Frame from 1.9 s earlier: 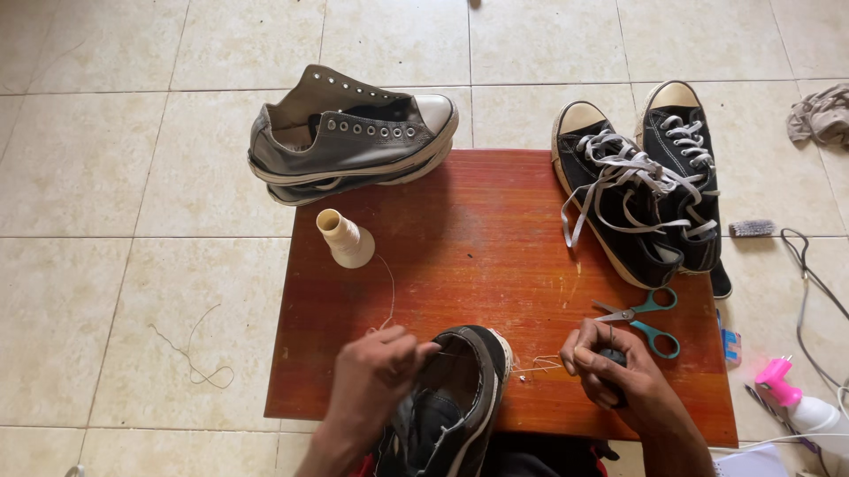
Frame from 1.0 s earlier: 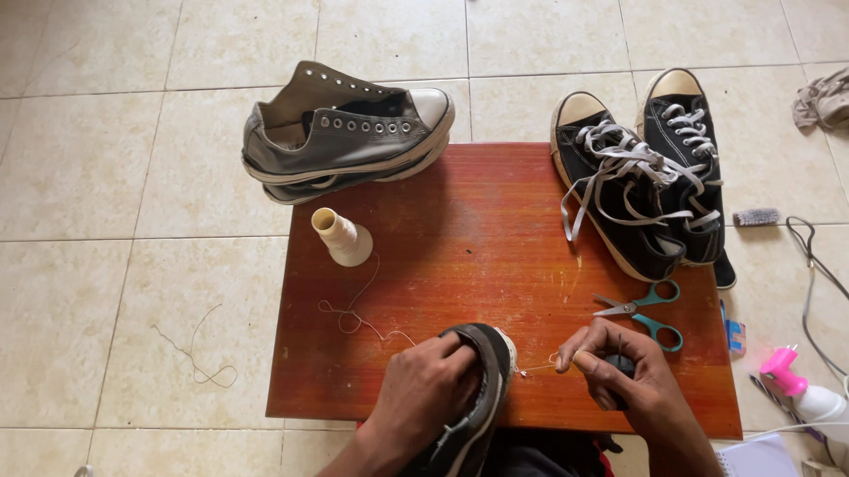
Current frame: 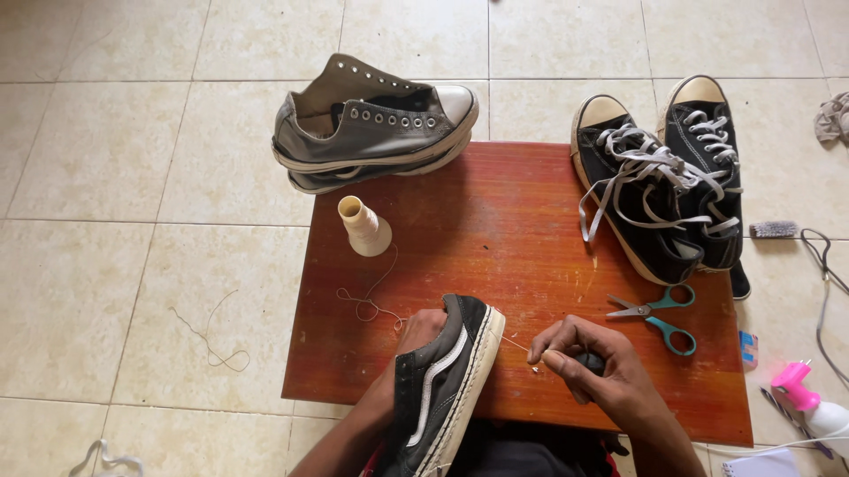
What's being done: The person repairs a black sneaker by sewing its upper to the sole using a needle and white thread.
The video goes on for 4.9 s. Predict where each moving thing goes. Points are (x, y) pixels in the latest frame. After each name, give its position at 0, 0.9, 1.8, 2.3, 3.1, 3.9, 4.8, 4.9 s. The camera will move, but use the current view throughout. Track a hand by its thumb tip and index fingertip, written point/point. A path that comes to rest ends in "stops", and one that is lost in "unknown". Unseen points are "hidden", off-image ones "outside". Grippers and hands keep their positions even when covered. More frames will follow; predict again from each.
black sneaker with white side stripe: (446, 387) (462, 383) (463, 383) (468, 387) (472, 388) (499, 410) (493, 426) (493, 427)
black-handled sewing awl: (588, 363) (571, 360) (566, 360) (564, 359) (567, 361) (568, 424) (552, 423) (552, 422)
white sewing thread: (517, 344) (537, 327) stops
left hand: (457, 341)/(436, 333) (472, 353)/(474, 354) (470, 343)/(466, 340) (489, 360)/(480, 347) (487, 358)/(493, 327) (500, 419)/(505, 383) (520, 423)/(514, 411) (515, 422)/(510, 408)
right hand: (548, 355)/(561, 368) (541, 359)/(526, 342) (536, 355)/(524, 346) (539, 358)/(533, 349) (542, 359)/(533, 350) (555, 423)/(556, 422) (541, 426)/(539, 418) (540, 424)/(541, 419)

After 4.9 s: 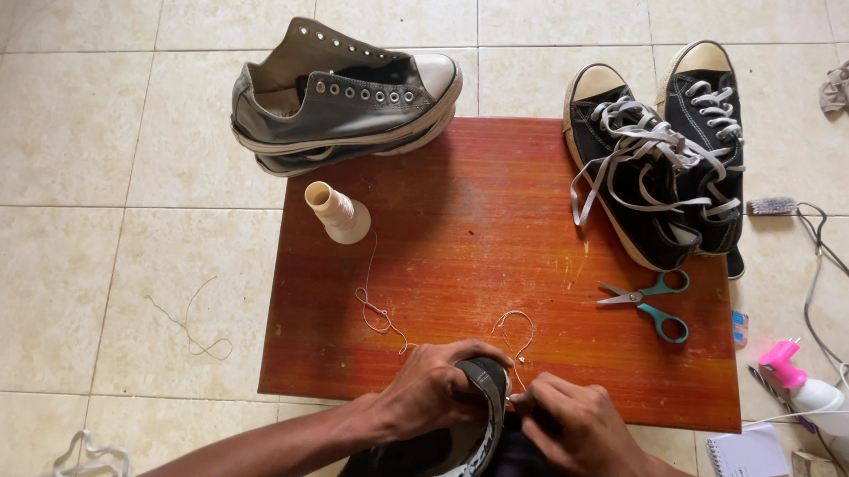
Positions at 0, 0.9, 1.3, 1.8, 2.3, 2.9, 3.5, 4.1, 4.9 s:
black sneaker with white side stripe: (475, 421) (468, 421) (458, 424) (456, 426) (461, 421) (468, 407) (467, 405) (466, 404) (449, 388)
black-handled sewing awl: (536, 413) (533, 408) (526, 403) (542, 404) (541, 407) (537, 414) (535, 412) (526, 413) (511, 348)
white sewing thread: (520, 329) (520, 329) (520, 329) (520, 329) (403, 349) (399, 342) (399, 337) (393, 339) (391, 310)
left hand: (497, 417)/(492, 403) (500, 410)/(494, 398) (503, 409)/(494, 391) (457, 393)/(458, 390) outside (459, 401)/(451, 397) (456, 402)/(451, 400) (467, 414)/(458, 397) (453, 364)/(441, 362)
right hand: (525, 416)/(526, 411) (512, 407)/(512, 398) (502, 397)/(509, 400) (517, 400)/(520, 402) (518, 402)/(517, 402) (506, 405)/(510, 408) (508, 405)/(510, 404) (505, 409)/(508, 403) (499, 353)/(515, 343)

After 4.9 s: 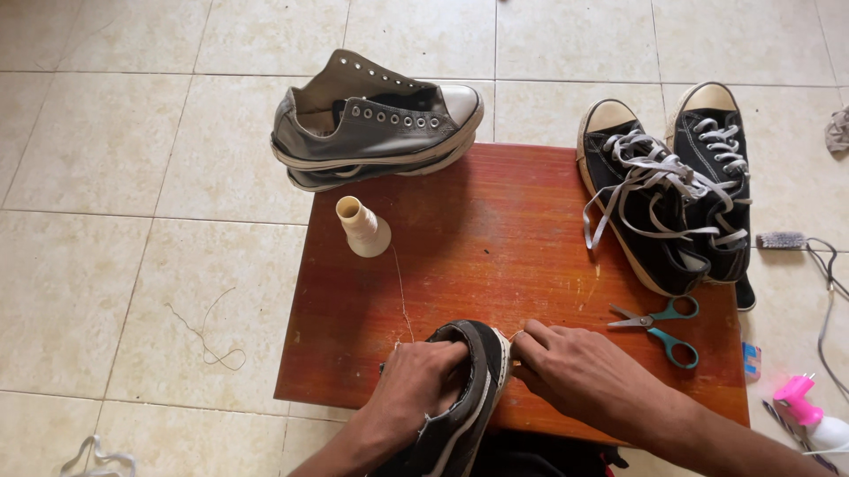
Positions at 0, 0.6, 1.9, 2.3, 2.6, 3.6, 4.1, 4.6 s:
black sneaker with white side stripe: (460, 401) (459, 398) (446, 393) stops
black-handled sewing awl: (523, 364) (524, 363) (575, 370) (542, 365) (563, 354) (588, 362) (551, 355) (562, 358)
white sewing thread: (407, 322) (411, 320) (519, 343) (511, 338) (512, 344) (526, 344) (517, 339) (511, 342)
left hand: (465, 378)/(454, 375) (469, 374)/(454, 371) (448, 362)/(437, 356) (450, 359)/(439, 354) (457, 355)/(440, 356) (453, 353)/(442, 351) (447, 351)/(436, 349) (447, 349)/(436, 343)
right hand: (511, 369)/(526, 360) (510, 367)/(533, 357) (525, 359)/(535, 356) (508, 351)/(508, 349) (533, 354)/(543, 371) (549, 371)/(555, 367) (522, 362)/(512, 350) (516, 360)/(525, 366)

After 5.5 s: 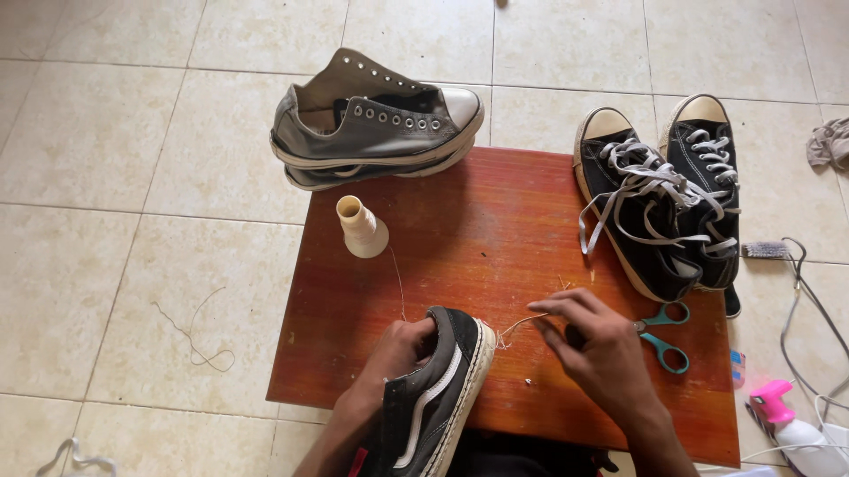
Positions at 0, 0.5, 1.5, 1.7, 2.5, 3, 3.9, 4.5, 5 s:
black sneaker with white side stripe: (438, 394) (436, 393) (442, 400) (442, 400) (456, 397) (439, 397) (447, 396) (466, 402) (470, 404)
black-handled sewing awl: (573, 337) (567, 347) (578, 357) (579, 356) (577, 365) (562, 360) (573, 336) (579, 353) (557, 354)
white sewing thread: (515, 329) (513, 340) (524, 360) (523, 359) (522, 360) (505, 349) (519, 341) (528, 352) (534, 391)
left hand: (434, 354)/(437, 356) (433, 369)/(426, 363) (381, 314)/(345, 343) (379, 321)/(354, 324) (469, 364)/(459, 356) (447, 366)/(425, 362) (444, 363)/(425, 362) (468, 354)/(452, 365) (485, 367)/(474, 366)
right hand: (536, 326)/(531, 309) (528, 339)/(532, 346) (549, 346)/(552, 356) (553, 347)/(552, 352) (549, 355)/(550, 368) (533, 351)/(535, 362) (543, 327)/(545, 335) (544, 342)/(543, 358) (512, 347)/(512, 317)

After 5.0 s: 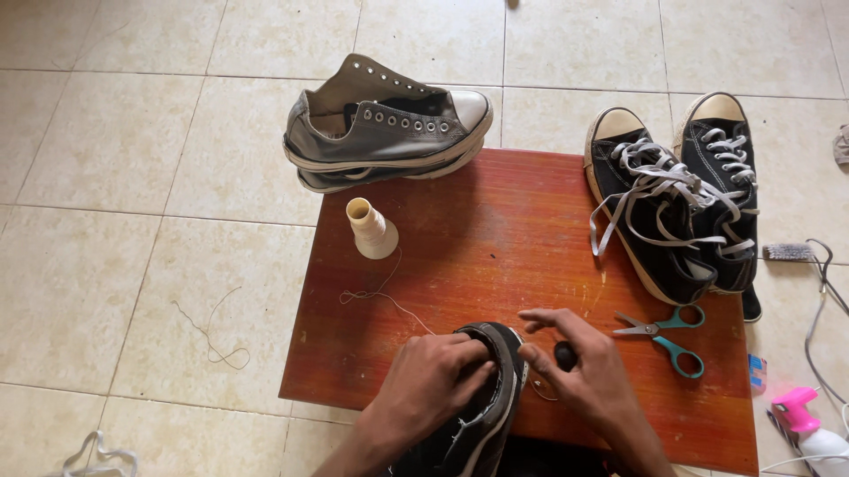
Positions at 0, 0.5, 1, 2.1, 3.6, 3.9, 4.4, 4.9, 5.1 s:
black sneaker with white side stripe: (478, 404) (453, 415) stops
black-handled sewing awl: (565, 355) (497, 301) (422, 235) (540, 342) hidden (653, 319) hidden hidden hidden
cone spool of white thread: (371, 229) (371, 229) (375, 229) (510, 281) (551, 291) (574, 334) (633, 324) (587, 359) (594, 364)
white sewing thread: (541, 390) (541, 390) (541, 390) (541, 390) (475, 319) (439, 319) (453, 309) (460, 309) (486, 315)
left hand: (492, 368)/(482, 366) (427, 292)/(428, 295) (378, 230)/(352, 206) (499, 365)/(493, 294) (443, 313)/(412, 353) (401, 298)/(375, 344) (391, 285)/(358, 242) (500, 347)/(451, 360) (475, 314)/(453, 331)
right hand: (520, 348)/(520, 318) (453, 301)/(456, 284) (391, 250)/(384, 216) (512, 351)/(497, 312) (581, 345)/(579, 297) (631, 351)/(608, 300) (639, 319)/(702, 343) (666, 368)/(615, 313) (676, 373)/(621, 313)

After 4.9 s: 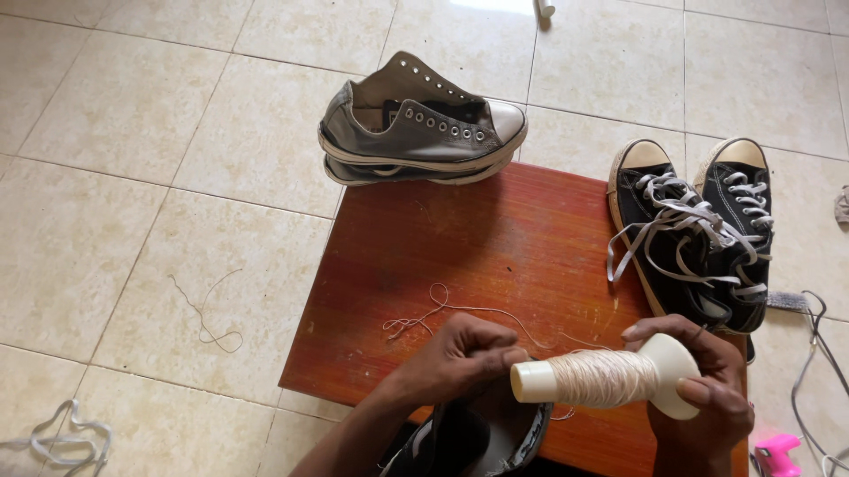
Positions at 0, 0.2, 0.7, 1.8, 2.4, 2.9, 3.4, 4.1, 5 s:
black sneaker with white side stripe: (478, 431) (478, 431) (478, 431) (478, 431) (478, 431) (478, 431) (478, 431) (512, 422) (471, 408)
black-handled sewing awl: hidden hidden hidden (623, 380) (522, 280) (435, 213) (569, 301) (589, 428) (571, 428)
cone spool of white thread: (605, 378) (612, 384) (630, 356) (610, 322) (459, 250) (393, 188) stops
white sewing thread: (491, 313) (518, 322) (515, 348) (426, 286) stops
left hand: (526, 355)/(473, 363) (503, 320)/(478, 334) (495, 332)/(445, 348) (547, 364)/(529, 263) (463, 263)/(455, 222) (399, 209)/(379, 177) (440, 304)/(446, 313) (531, 399)/(514, 397) (510, 389)/(511, 380)
right hand: (689, 394)/(636, 336) (699, 400)/(642, 336) (694, 386)/(668, 326) (656, 313)/(588, 300) (475, 278)/(477, 248) (410, 211)/(415, 192) (526, 294)/(523, 267) (555, 410)/(552, 386) (530, 411)/(533, 419)

